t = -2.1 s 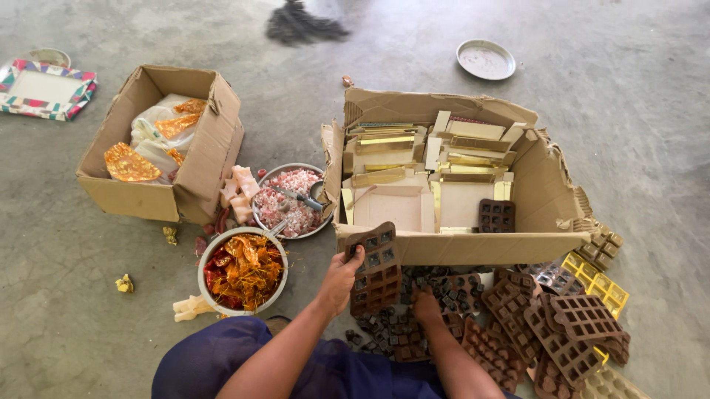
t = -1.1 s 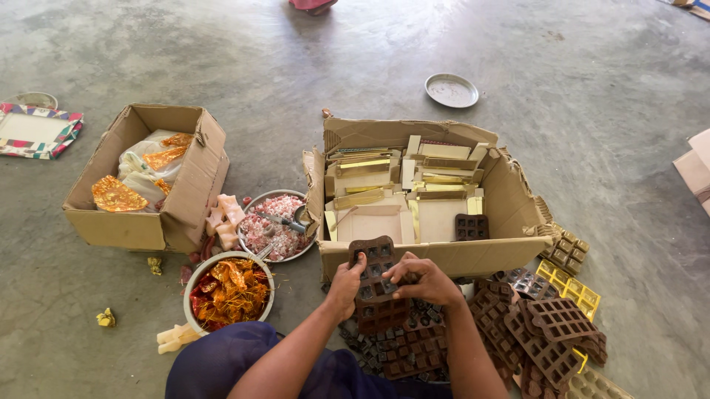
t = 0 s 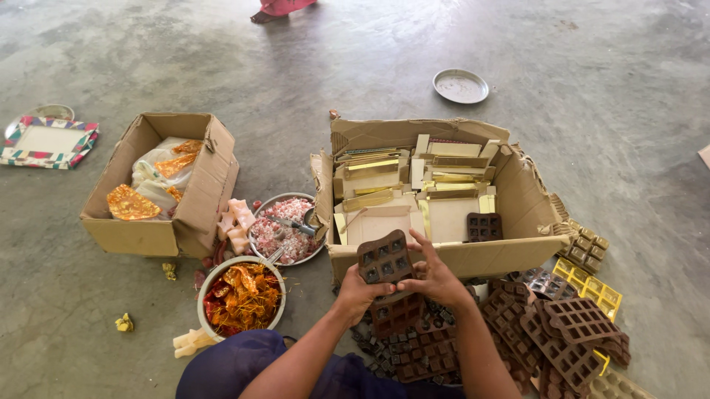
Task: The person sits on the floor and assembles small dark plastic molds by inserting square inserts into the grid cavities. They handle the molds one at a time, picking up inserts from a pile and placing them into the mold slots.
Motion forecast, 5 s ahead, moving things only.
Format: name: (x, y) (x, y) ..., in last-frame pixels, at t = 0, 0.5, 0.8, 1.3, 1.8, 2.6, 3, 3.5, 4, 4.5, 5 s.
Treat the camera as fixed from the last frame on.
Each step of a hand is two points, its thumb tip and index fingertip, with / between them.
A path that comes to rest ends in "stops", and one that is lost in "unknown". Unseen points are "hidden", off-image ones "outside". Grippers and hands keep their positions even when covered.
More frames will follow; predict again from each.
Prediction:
brown plastic grid mold: (389, 277) (373, 278) (373, 280) (373, 278) (384, 273) (387, 271) (385, 274) (392, 277) (386, 280) (378, 278) (382, 272)
small dark square insert: hidden hidden hidden hidden (426, 267) (407, 270) (403, 271) hidden hidden hidden hidden
left hand: (393, 289)/(389, 268) (378, 283)/(372, 263) (379, 286)/(372, 265) (378, 283)/(373, 263) (391, 279)/(385, 259) (393, 278)/(388, 262) (392, 281)/(389, 263) (386, 267)/(384, 253) (387, 274)/(380, 257) (381, 280)/(375, 262) (375, 263)/(374, 250)
right hand: (397, 285)/(408, 226) (424, 269)/(415, 270) (412, 316)/(413, 300) (415, 310)/(420, 303) (431, 277)/(428, 268) (408, 271)/(413, 271) (405, 273)/(410, 264) (405, 263)/(400, 253) (411, 265)/(402, 266) (423, 314)/(424, 295) (428, 299)/(420, 290)

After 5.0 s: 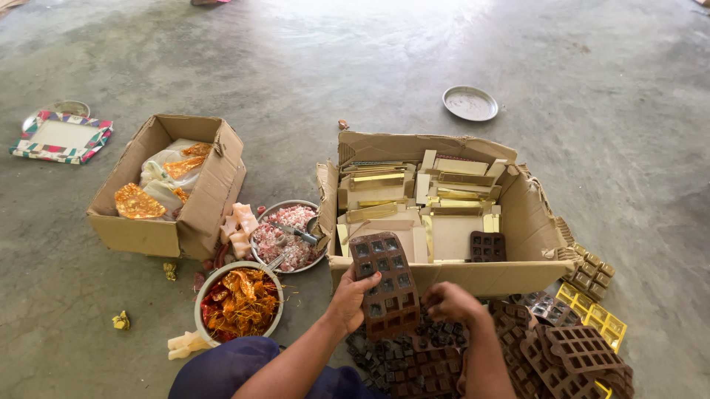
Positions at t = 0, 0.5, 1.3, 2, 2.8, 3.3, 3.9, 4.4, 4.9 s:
small dark square insert: (427, 299) (401, 297) hidden hidden hidden hidden hidden hidden hidden
small dark square insert: hidden hidden hidden hidden (436, 285) (409, 296) (405, 286) stops
left hand: (379, 274)/(378, 261) (385, 274)/(381, 257) (382, 295)/(361, 254) (391, 294)/(375, 253) (389, 287)/(374, 256) (387, 286)/(373, 261) (381, 282)/(370, 258) stops
right hand: (432, 312)/(424, 303) (404, 311)/(407, 296) (444, 290)/(442, 276) (436, 337)/(444, 325) (437, 294)/(433, 279) (410, 308)/(411, 296) (410, 300)/(408, 292) (412, 296)/(409, 277) (404, 301)/(418, 288)

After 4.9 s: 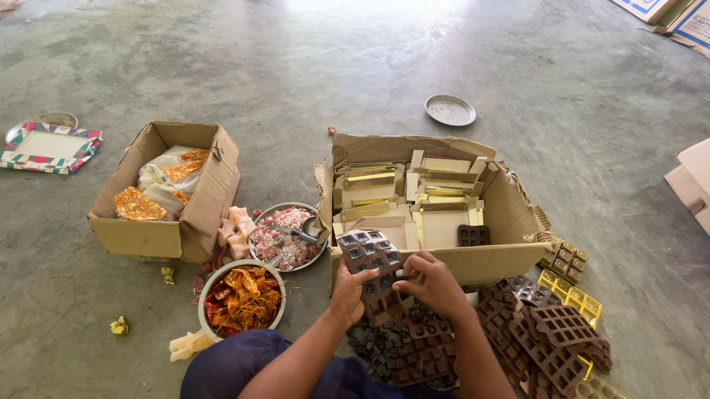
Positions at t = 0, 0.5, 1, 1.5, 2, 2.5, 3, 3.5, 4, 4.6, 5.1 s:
small dark square insert: hidden hidden hidden hidden hidden hidden hidden hidden (432, 277) (387, 300) (387, 300)
left hand: (377, 271)/(362, 249) (376, 270)/(361, 248) (375, 271)/(361, 248) (381, 273)/(376, 250) (386, 277)/(379, 252) (379, 279)/(370, 252) (384, 279)/(375, 252) (383, 279)/(372, 249) (379, 259)/(371, 238) (371, 256)/(366, 240) (366, 255)/(362, 241)
right hand: (396, 287)/(408, 275) (395, 286)/(405, 274) (396, 280)/(400, 272) (398, 280)/(391, 263) (397, 276)/(396, 253) (429, 301)/(432, 298) (420, 332)/(424, 306) (422, 316)/(425, 308) (437, 279)/(429, 276) (395, 303)/(388, 291) (392, 310)/(393, 305)

